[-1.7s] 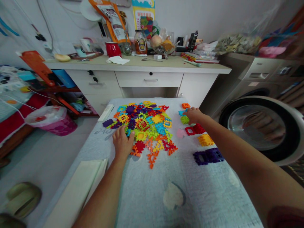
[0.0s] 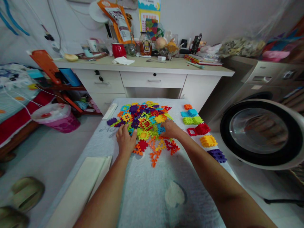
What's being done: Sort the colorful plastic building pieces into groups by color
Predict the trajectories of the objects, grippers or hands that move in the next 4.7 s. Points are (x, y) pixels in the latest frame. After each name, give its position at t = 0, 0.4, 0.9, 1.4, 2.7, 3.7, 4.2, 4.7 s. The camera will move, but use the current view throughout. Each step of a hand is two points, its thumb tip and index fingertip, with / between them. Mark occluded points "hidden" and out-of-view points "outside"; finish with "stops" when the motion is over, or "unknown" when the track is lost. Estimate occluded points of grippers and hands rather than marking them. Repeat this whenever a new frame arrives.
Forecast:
light blue square frame piece: hidden (170, 117) (184, 111) (184, 113) (185, 114) (185, 114) hidden hidden
light blue toothed piece: (161, 129) (161, 129) (161, 129) (161, 129) (161, 129) (163, 128) (186, 110) (185, 113)
right hand: (162, 134)/(162, 129) (170, 123)/(167, 115) (186, 113)/(182, 107) (186, 116)/(182, 111) (163, 130)/(160, 128) (165, 132)/(163, 125) (186, 112)/(184, 106) (186, 115)/(184, 109)

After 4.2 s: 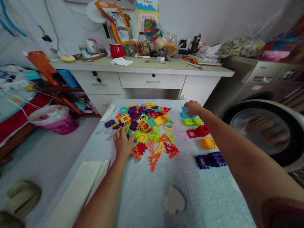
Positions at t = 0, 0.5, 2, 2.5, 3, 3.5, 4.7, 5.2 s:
yellow square frame piece: (169, 126) (169, 126) (173, 131) (196, 140) (196, 144) stops
right hand: (186, 113)/(184, 107) (186, 116)/(183, 110) (173, 134)/(170, 124) (198, 144)/(193, 135) (201, 149)/(193, 139) (197, 149)/(195, 145) (202, 131)/(203, 122) (201, 130)/(203, 122)

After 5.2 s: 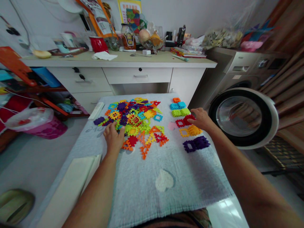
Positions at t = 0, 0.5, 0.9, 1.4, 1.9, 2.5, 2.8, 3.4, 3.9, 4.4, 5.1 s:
light blue square frame piece: (158, 117) (158, 117) (158, 117) (163, 118) (164, 114) (173, 105) stops
yellow solid toothed piece: (150, 114) (150, 114) (150, 114) (150, 114) (150, 114) (150, 114) (150, 114) (150, 114) (150, 113) (159, 124) (177, 121)
right hand: (188, 119)/(190, 111) (162, 125)/(159, 123) (162, 119)/(160, 119) (165, 116)/(165, 114) (166, 118)/(165, 112) (174, 109)/(173, 102) (175, 109)/(174, 103) (156, 113)/(153, 110) (154, 113)/(151, 111) (161, 121)/(162, 118) (176, 126)/(171, 118)

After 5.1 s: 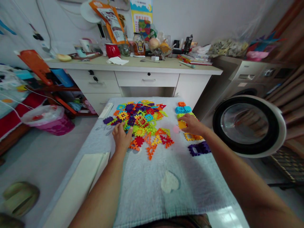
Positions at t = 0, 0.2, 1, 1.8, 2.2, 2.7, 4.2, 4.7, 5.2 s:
yellow solid toothed piece: (182, 124) (190, 133) (189, 135) stops
light blue toothed ring piece: hidden hidden hidden hidden hidden hidden (158, 133) (164, 132) (166, 132)
left hand: (130, 128)/(126, 123) (130, 128)/(125, 123) (131, 129)/(126, 123) (127, 128)/(124, 124) (124, 128)/(121, 125) (120, 128)/(118, 126) (136, 129)/(133, 125) stops
right hand: (182, 129)/(177, 121) (191, 136)/(184, 129) (191, 138)/(184, 132) (163, 143)/(162, 139) (162, 141)/(159, 138) (162, 142)/(159, 139) (160, 140)/(157, 131) (169, 133)/(168, 129) (167, 137)/(166, 129)

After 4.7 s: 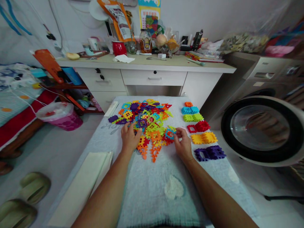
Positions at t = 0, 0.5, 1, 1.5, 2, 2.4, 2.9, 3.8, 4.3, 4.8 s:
light blue toothed ring piece: (170, 134) (172, 134) (175, 133) (193, 100) (186, 109) stops
right hand: (175, 135)/(174, 131) (173, 139)/(171, 130) (175, 137)/(174, 130) (192, 105)/(190, 98) (189, 111)/(184, 106) (190, 111)/(185, 106) (179, 110)/(177, 104) (157, 138)/(158, 131) (161, 130)/(160, 129) (158, 139)/(158, 132)

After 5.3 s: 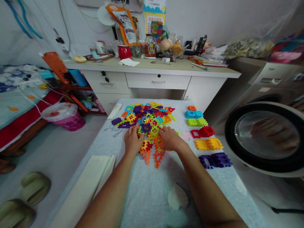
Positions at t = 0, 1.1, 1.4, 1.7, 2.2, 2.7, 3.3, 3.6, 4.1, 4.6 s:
orange square toothed piece: hidden (196, 100) (193, 105) (192, 105) stops
right hand: (161, 146)/(159, 136) (195, 105)/(195, 100) (195, 108)/(195, 102) (195, 109)/(193, 103) (195, 111)/(192, 105) (190, 105)/(188, 101) (166, 136)/(162, 133) (167, 133)/(164, 134) (167, 139)/(165, 137) (163, 140)/(160, 131)

